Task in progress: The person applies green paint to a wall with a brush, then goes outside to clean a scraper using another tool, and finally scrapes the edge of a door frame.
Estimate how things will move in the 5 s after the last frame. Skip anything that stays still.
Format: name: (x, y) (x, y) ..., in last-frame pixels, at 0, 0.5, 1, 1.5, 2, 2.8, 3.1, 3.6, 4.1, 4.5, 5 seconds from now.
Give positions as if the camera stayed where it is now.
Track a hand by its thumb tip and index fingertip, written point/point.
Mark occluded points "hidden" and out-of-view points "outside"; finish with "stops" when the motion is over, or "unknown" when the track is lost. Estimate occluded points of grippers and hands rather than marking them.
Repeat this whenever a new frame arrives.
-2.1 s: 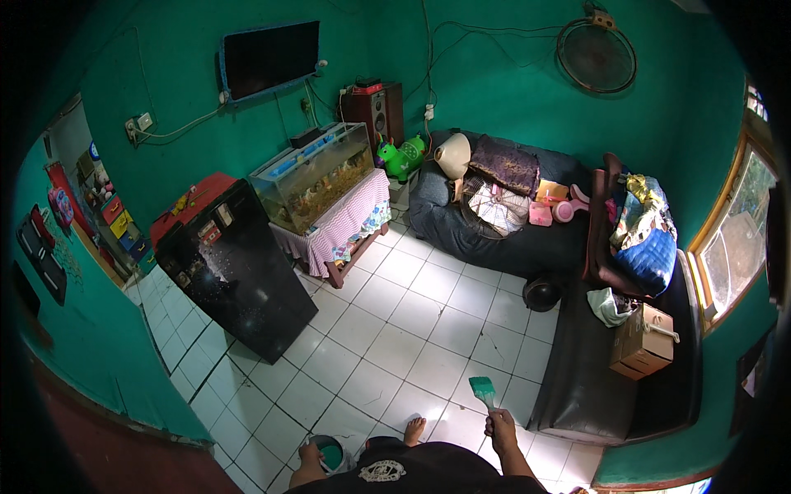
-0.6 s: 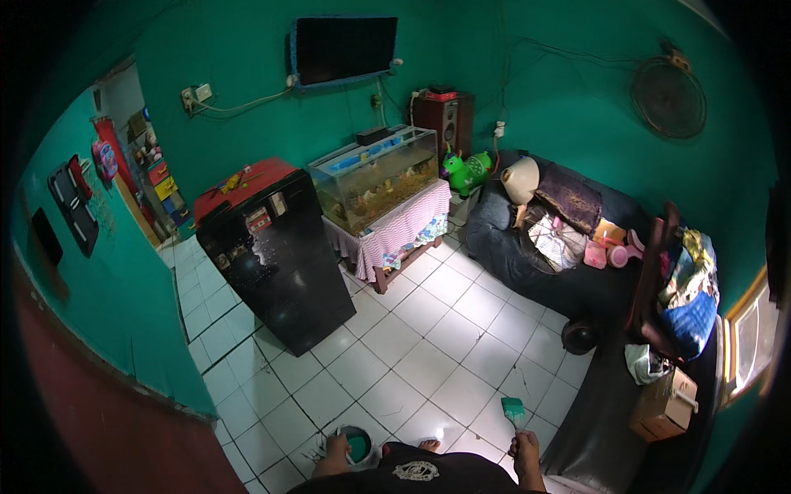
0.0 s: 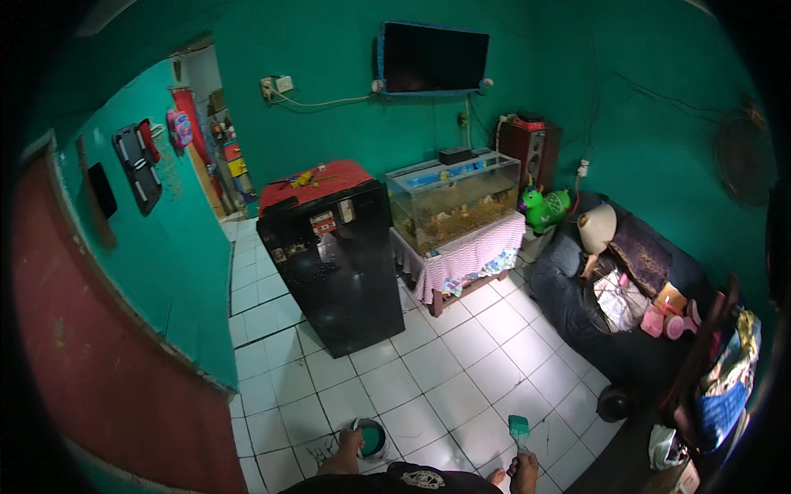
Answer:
small gray paint bucket: (367, 438) (374, 454) (397, 473) (433, 445) (452, 420) (455, 464) (458, 446) (460, 430) (462, 446) (463, 441) (458, 428)
green-stained paintbrush: (519, 435) (551, 407) (571, 404) (581, 377) (566, 330) (561, 323) (562, 324) (565, 322) stops
left hand: (359, 429)/(361, 437) (360, 442)/(361, 448) (383, 467)/(383, 473) (421, 437)/(424, 441) (438, 421)/(439, 424) (436, 461)/(440, 462) (440, 446)/(441, 449) (440, 431)/(443, 434) (447, 440)/(450, 444) (452, 423)/(455, 427) (447, 421)/(449, 425)
right hand: (522, 451)/(519, 453) (555, 420)/(553, 426) (573, 420)/(574, 420) (586, 392)/(586, 392) (574, 342)/(574, 343) (572, 331)/(570, 332) (572, 333)/(570, 334) (575, 330)/(572, 333) stops

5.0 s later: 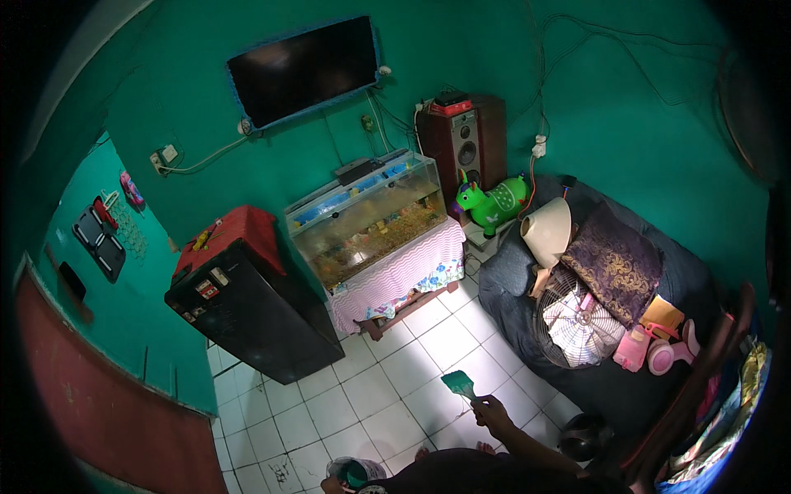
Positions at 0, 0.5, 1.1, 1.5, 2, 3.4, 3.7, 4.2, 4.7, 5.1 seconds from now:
small gray paint bucket: (353, 473) (357, 478) outside outside outside outside outside outside outside outside
green-stained paintbrush: (465, 389) (460, 391) (434, 389) (418, 391) (414, 393) (399, 399) (393, 404) (382, 411) (357, 431) (352, 460)
left hand: (341, 465)/(344, 469) (339, 469)/(344, 472) (342, 493)/outside outside outside outside outside outside outside outside
right hand: (473, 403)/(475, 402) (469, 405)/(472, 403) (447, 400)/(448, 398) (434, 401)/(435, 398) (430, 402)/(432, 400) (418, 406)/(419, 405) (414, 408)/(414, 406) (401, 415)/(403, 414) (377, 437)/(378, 435) (372, 459)/(372, 455)

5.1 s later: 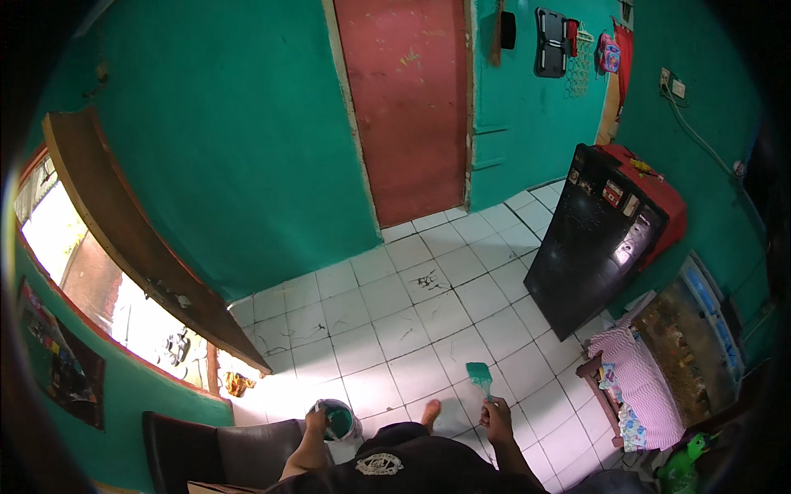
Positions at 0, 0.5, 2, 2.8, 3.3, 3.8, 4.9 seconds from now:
small gray paint bucket: (337, 422) (348, 421) (374, 366) (382, 335) (356, 337) (314, 365) (230, 396)
green-stained paintbrush: (482, 382) (482, 363) (430, 308) (418, 304) (366, 328) hidden hidden
left hand: (324, 409)/(325, 413) (331, 403)/(338, 412) (348, 366)/(354, 366) (350, 327)/(368, 330) (321, 316)/(344, 320) (288, 330)/(315, 338) (216, 391)/(228, 392)
right hand: (485, 402)/(488, 401) (488, 380)/(491, 380) (447, 317)/(448, 316) (444, 304)/(436, 303) (373, 321)/(371, 316) (320, 347)/(321, 347) (296, 334)/(299, 334)

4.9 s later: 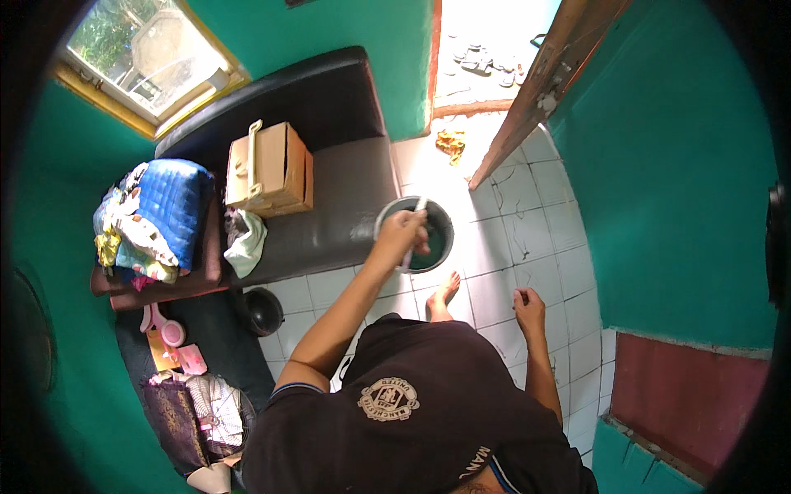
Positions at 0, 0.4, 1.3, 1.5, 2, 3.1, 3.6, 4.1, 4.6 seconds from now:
small gray paint bucket: (417, 233) (400, 180) (441, 104) (455, 86) (474, 73) (450, 64) (416, 83) (409, 88) (410, 89)
brown wooden door: (550, 74) (550, 74) (636, 59) (642, 64) (635, 107) (590, 58) (498, 15) outside outside
left hand: (419, 211)/(424, 223) (385, 155)/(391, 164) (436, 90)/(439, 98) (454, 74)/(455, 83) (477, 59)/(477, 67) (447, 64)/(448, 67) (420, 82)/(416, 85) (410, 86)/(408, 96) (442, 74)/(442, 82)
right hand: (516, 292)/(516, 292) (556, 153)/(558, 144) (587, 120)/(594, 116) (617, 140)/(624, 142) (644, 226)/(639, 229) (562, 123)/(560, 129) (550, 63)/(551, 68) (523, 32)/(525, 36) (512, 15)/(513, 19)

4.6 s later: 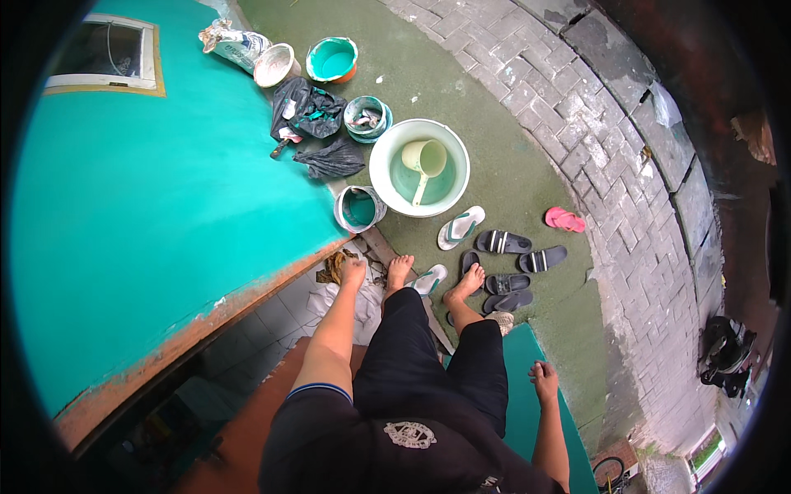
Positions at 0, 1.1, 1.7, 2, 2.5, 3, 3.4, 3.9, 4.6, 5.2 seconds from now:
narrow green scraper: hidden hidden hidden (370, 115) (372, 109) (334, 98) (309, 89) (336, 176) (462, 354) (464, 330)
left hand: (366, 259)/(359, 260) (433, 219)/(434, 225) (566, 326)/(573, 327) (625, 256)/(635, 257) (622, 224)/(633, 223) (555, 236)/(561, 235) (340, 183)/(342, 187) (302, 237)/(303, 253) (475, 413)/(474, 403) (465, 383)/(467, 375)
right hand: (538, 364)/(535, 363) (606, 132)/(606, 136) (389, 113)/(395, 113) (367, 122)/(377, 123) (373, 121)/(381, 126) (363, 83)/(360, 86) (362, 53)/(346, 62) (411, 106)/(384, 120) (487, 314)/(465, 310) (492, 282)/(470, 279)

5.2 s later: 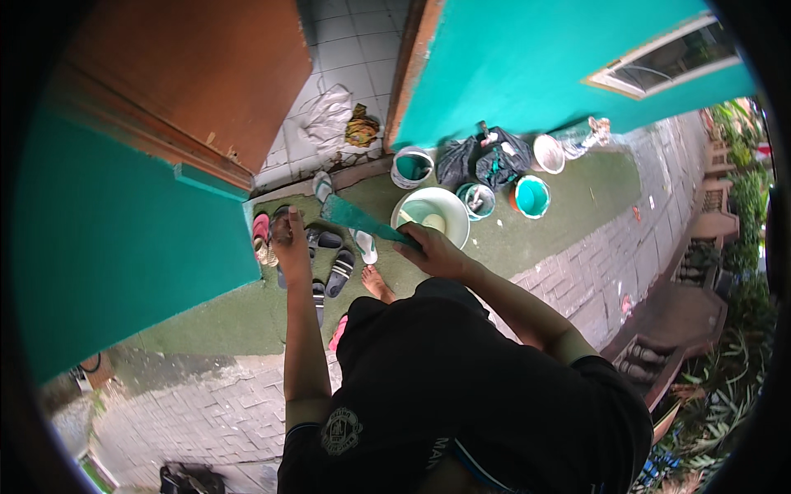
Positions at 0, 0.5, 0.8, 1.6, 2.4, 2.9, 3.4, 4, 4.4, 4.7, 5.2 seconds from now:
narrow green scraper: (366, 224) (446, 223) (498, 234) (481, 213) (558, 227) (579, 172) (582, 183) (604, 236) (590, 310) (578, 370) (549, 457)
wide metal putty knife: hidden hidden hidden (477, 206) (526, 194) (546, 177) (555, 186) (579, 221) (576, 296) (559, 359) (541, 448)
left hand: (302, 212)/(301, 215) (321, 217)/(324, 225) (322, 277)/(316, 275) (371, 335)/(368, 341) (526, 213)/(521, 219) (544, 200)/(538, 202) (552, 206)/(543, 203) (569, 234)/(562, 239) (563, 303)/(555, 308) (547, 363)/(536, 362) (535, 447)/(528, 438)
right hand: (399, 250)/(400, 237) (458, 252)/(460, 252) (489, 248)/(491, 256) (469, 207)/(467, 213) (534, 228)/(533, 234) (580, 208)/(584, 194) (578, 214)/(583, 200) (604, 253)/(592, 244) (582, 321)/(578, 316) (567, 376)/(571, 373) (540, 458)/(542, 456)

